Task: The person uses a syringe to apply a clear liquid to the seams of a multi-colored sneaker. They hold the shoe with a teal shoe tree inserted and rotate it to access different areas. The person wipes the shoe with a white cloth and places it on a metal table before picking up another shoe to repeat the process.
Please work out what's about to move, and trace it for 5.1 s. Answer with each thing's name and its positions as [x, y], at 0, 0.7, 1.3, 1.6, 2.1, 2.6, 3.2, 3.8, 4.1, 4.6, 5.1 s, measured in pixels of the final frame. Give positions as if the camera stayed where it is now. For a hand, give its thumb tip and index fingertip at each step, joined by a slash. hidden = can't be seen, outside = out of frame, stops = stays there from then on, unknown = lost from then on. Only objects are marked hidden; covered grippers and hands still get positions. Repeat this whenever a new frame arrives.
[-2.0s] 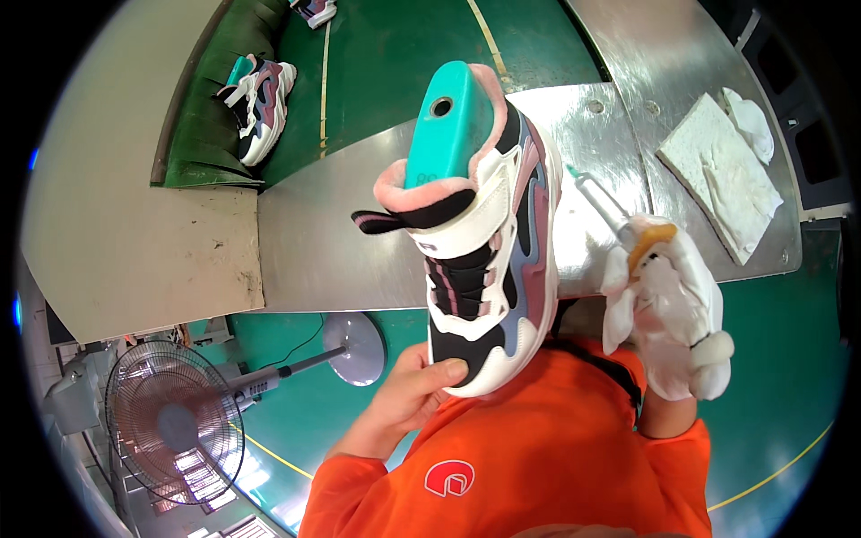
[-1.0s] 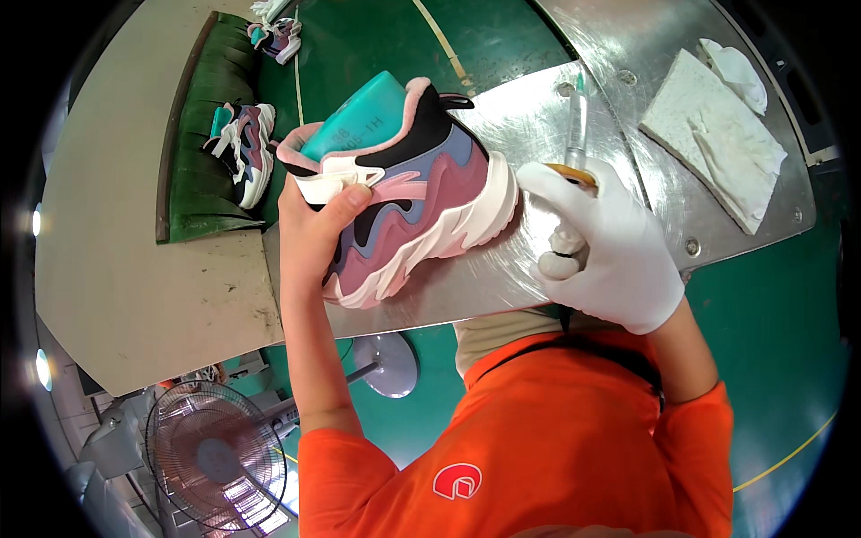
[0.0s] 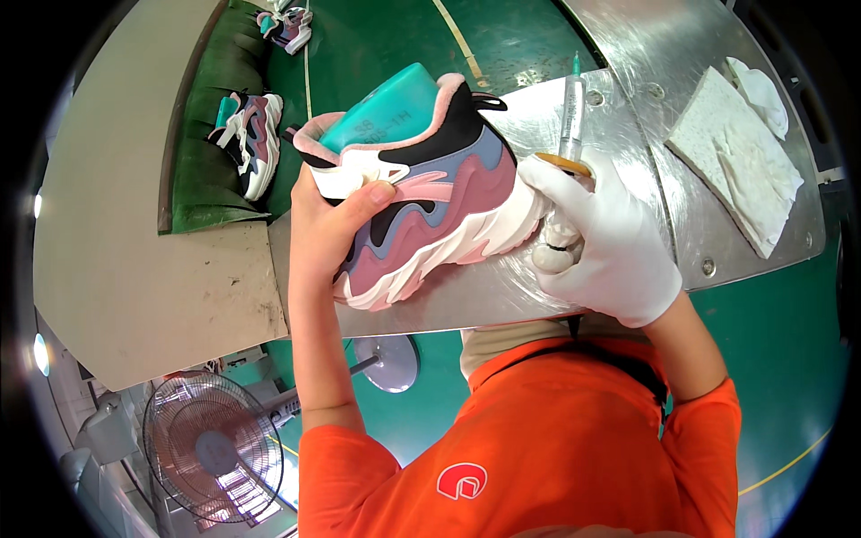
multi-colored sneaker with teal shoe tree: [417, 199] [432, 180] [430, 177] [436, 173] [442, 174] [447, 180] [426, 166] [446, 183] [433, 177] [372, 74] [340, 76]
clear syringe with green tip and orange grip: [570, 137] [584, 128] [570, 137] [599, 134] [668, 112] [622, 43] [724, 136] [636, 112] [600, 37] [728, 165] [733, 177]
left hand: [388, 180]/[356, 128] [396, 160]/[365, 111] [399, 156]/[384, 128] [404, 167]/[377, 118] [407, 177]/[370, 115] [414, 184]/[374, 122] [380, 176]/[339, 133] [419, 189]/[358, 141] [417, 191]/[350, 149] [331, 46]/[298, 47] outside
right hand: [562, 241]/[537, 172] [558, 239]/[544, 156] [558, 234]/[508, 185] [564, 233]/[539, 167] [576, 189]/[610, 107] [570, 125]/[572, 56] [648, 203]/[694, 117] [571, 187]/[607, 92] [516, 82]/[562, 16] [656, 232]/[728, 152] [651, 239]/[720, 170]

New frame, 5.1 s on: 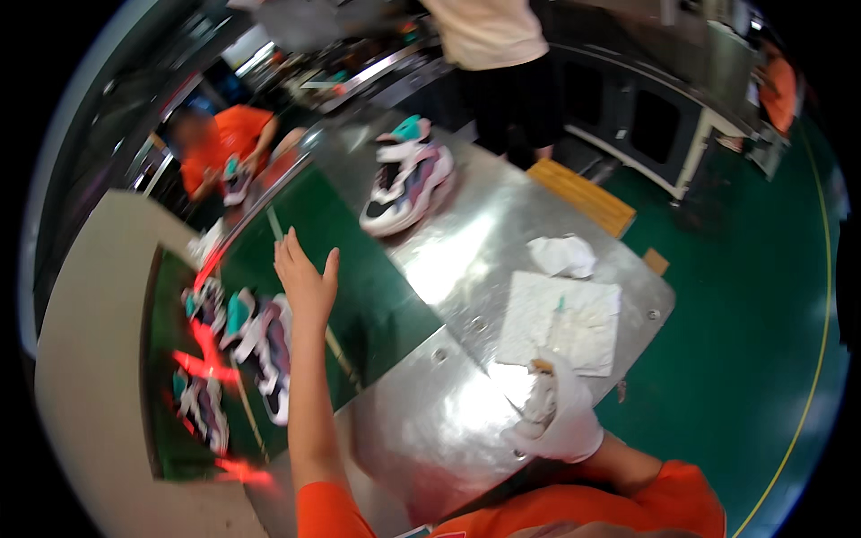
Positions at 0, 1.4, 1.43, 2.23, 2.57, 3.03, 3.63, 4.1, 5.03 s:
multi-colored sneaker with teal shoe tree: [408, 179] [346, 477] [338, 490] [334, 522] [331, 515] [342, 512] [348, 511] stops
clear syringe with green tip and orange grip: [549, 350] [504, 370] [506, 371] [373, 475] [323, 497] [322, 498] [320, 499] [331, 493] [384, 479]
left hand: [334, 252]/[289, 228] [445, 507]/[385, 470] [430, 514]/[378, 481] outside outside outside outside outside outside
right hand: [511, 427]/[535, 357] [523, 419]/[507, 355] [528, 420]/[508, 358] outside/[395, 453] [340, 521]/[325, 488] [299, 500]/[332, 486] [301, 482]/[326, 495] [281, 491]/[360, 481] [380, 492]/[402, 464]

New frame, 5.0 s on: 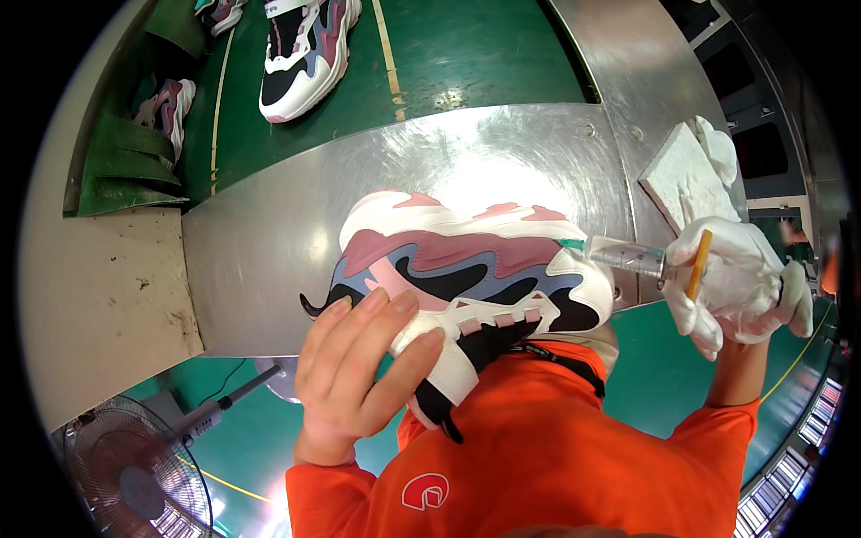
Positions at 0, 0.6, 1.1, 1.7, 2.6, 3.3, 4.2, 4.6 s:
multi-colored sneaker with teal shoe tree: [460, 280] [482, 284] [492, 278] [502, 271] [517, 211] [499, 175] [513, 250] [520, 253]
clear syringe with green tip and orange grip: [650, 262] [673, 279] [660, 278] [682, 294] [636, 267] [631, 244] [678, 231] [682, 275]
left hand: [415, 341]/[435, 335] [435, 351]/[431, 334] [468, 350]/[448, 340] [466, 343]/[459, 336] [452, 268]/[451, 181] [460, 196]/[416, 138] [472, 330]/[469, 285] [466, 315]/[473, 263]
right hand: [790, 307]/[669, 254] [760, 316]/[679, 275] [686, 310]/[660, 281] [741, 363]/[684, 310] [652, 412]/[633, 284] [633, 402]/[630, 267] [641, 329]/[674, 228] [727, 337]/[669, 263]

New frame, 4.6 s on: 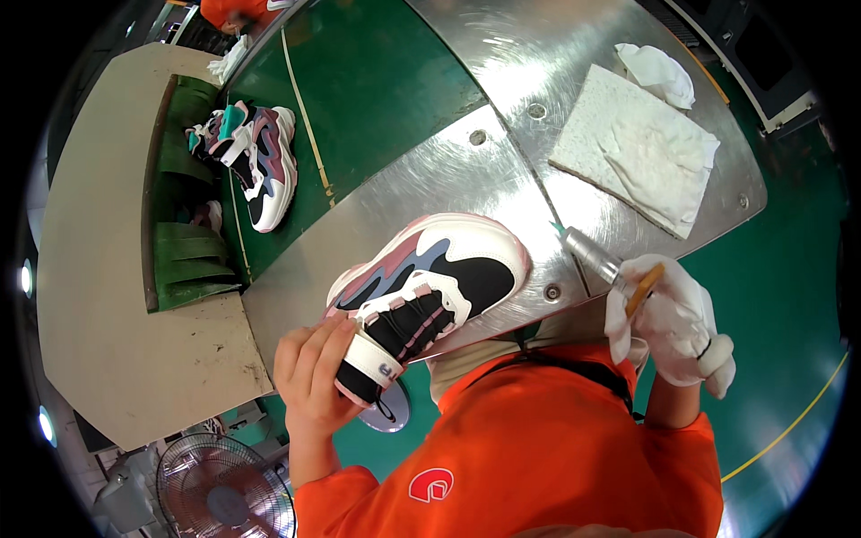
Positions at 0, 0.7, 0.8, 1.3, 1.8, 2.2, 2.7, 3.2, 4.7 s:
clear syringe with green tip and orange grip: [612, 270] [583, 283] [583, 284] [602, 277] [639, 204] [577, 188] [561, 184] [567, 180] [601, 183]
left hand: [383, 355]/[349, 320] [379, 353]/[351, 320] [380, 352]/[351, 320] [384, 353]/[354, 319] [387, 361]/[362, 332] [394, 355]/[356, 323] [390, 352]/[353, 318] [400, 351]/[358, 317] [403, 355]/[378, 326]
right hand: [688, 349]/[612, 254] [656, 338]/[589, 284] [648, 332]/[589, 284] [670, 328]/[608, 265] [600, 364]/[640, 214] [575, 289]/[538, 229] [578, 272]/[527, 230] [580, 275]/[538, 229] [548, 327]/[573, 213]

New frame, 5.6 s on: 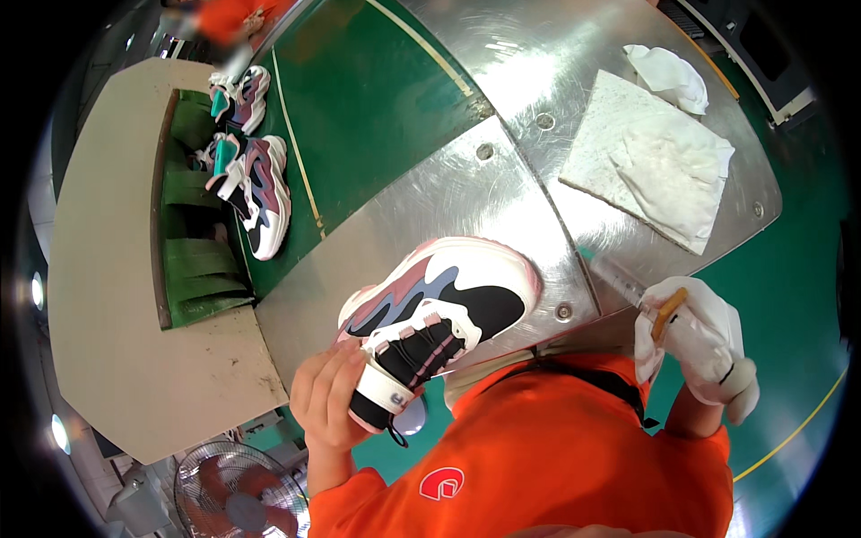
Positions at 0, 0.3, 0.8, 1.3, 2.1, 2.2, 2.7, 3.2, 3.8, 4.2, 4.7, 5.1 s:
multi-colored sneaker with teal shoe tree: [429, 319] [435, 323] [435, 321] [437, 318] [439, 315] [440, 315] [442, 305] [438, 277] [422, 288] [385, 369] [437, 347] [423, 340]
clear syringe with green tip and orange grip: [636, 293] [612, 289] [593, 292] [601, 294] [624, 299] [639, 273] [569, 195] [645, 178] [652, 241] [653, 252] [595, 360] [575, 340]
left hand: [393, 375]/[357, 350] [379, 379]/[369, 363] [384, 380]/[368, 359] [383, 377]/[367, 355] [407, 369]/[373, 350] [411, 368]/[374, 348] [411, 364]/[372, 339] [399, 359]/[363, 282] [512, 285]/[514, 234] [353, 344]/[333, 257] [392, 301]/[402, 179] [388, 290]/[405, 181]
right hand: [680, 314]/[643, 284] [701, 346]/[620, 282] [729, 349]/[606, 288] [677, 342]/[617, 292] [700, 352]/[630, 286] [695, 317]/[636, 261] [542, 346]/[556, 212] [583, 337]/[634, 196] [614, 370]/[646, 253] [648, 367]/[651, 255] [715, 495]/[607, 294] [723, 505]/[602, 265]

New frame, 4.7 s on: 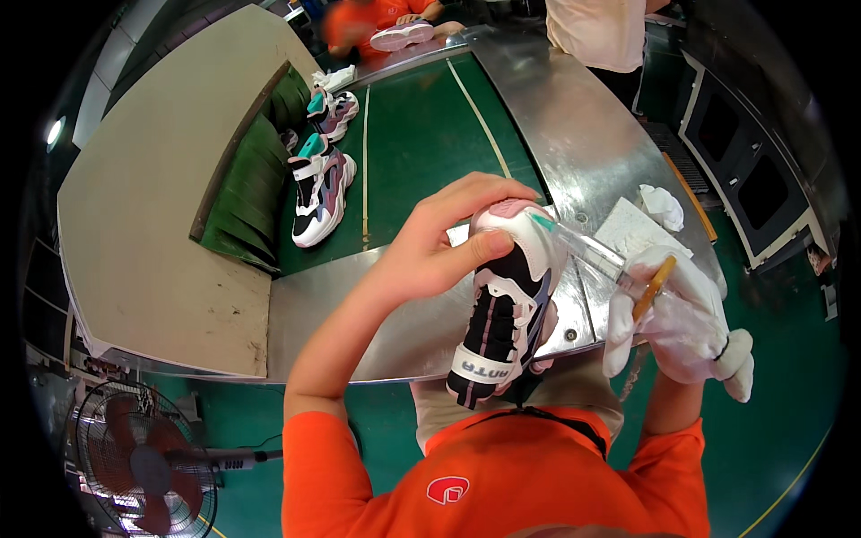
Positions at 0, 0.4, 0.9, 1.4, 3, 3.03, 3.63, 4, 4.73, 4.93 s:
multi-colored sneaker with teal shoe tree: [511, 296] [502, 291] [527, 322] [518, 313] [545, 302] [545, 303] [546, 301] [565, 315] [549, 295] [550, 289]
clear syringe with green tip and orange grip: [618, 268] [609, 260] [532, 72] [646, 270] [669, 191] [669, 183] [664, 236] [532, 45] [667, 260] [663, 255]
left hand: [513, 244]/[523, 198] [510, 240]/[522, 200] [547, 287]/[545, 208] [524, 284]/[537, 214] [559, 266]/[529, 161] [559, 266]/[530, 161] [553, 265]/[560, 195] [575, 290]/[590, 209] [549, 246]/[554, 199] [550, 237]/[554, 192]
right hand: [692, 307]/[617, 259] [698, 305]/[616, 243] [486, 170]/[518, 76] [625, 314]/[647, 259] [652, 265]/[667, 185] [648, 256]/[666, 173] [655, 296]/[663, 230] [500, 137]/[535, 58] [681, 314]/[664, 259] [710, 295]/[669, 257]

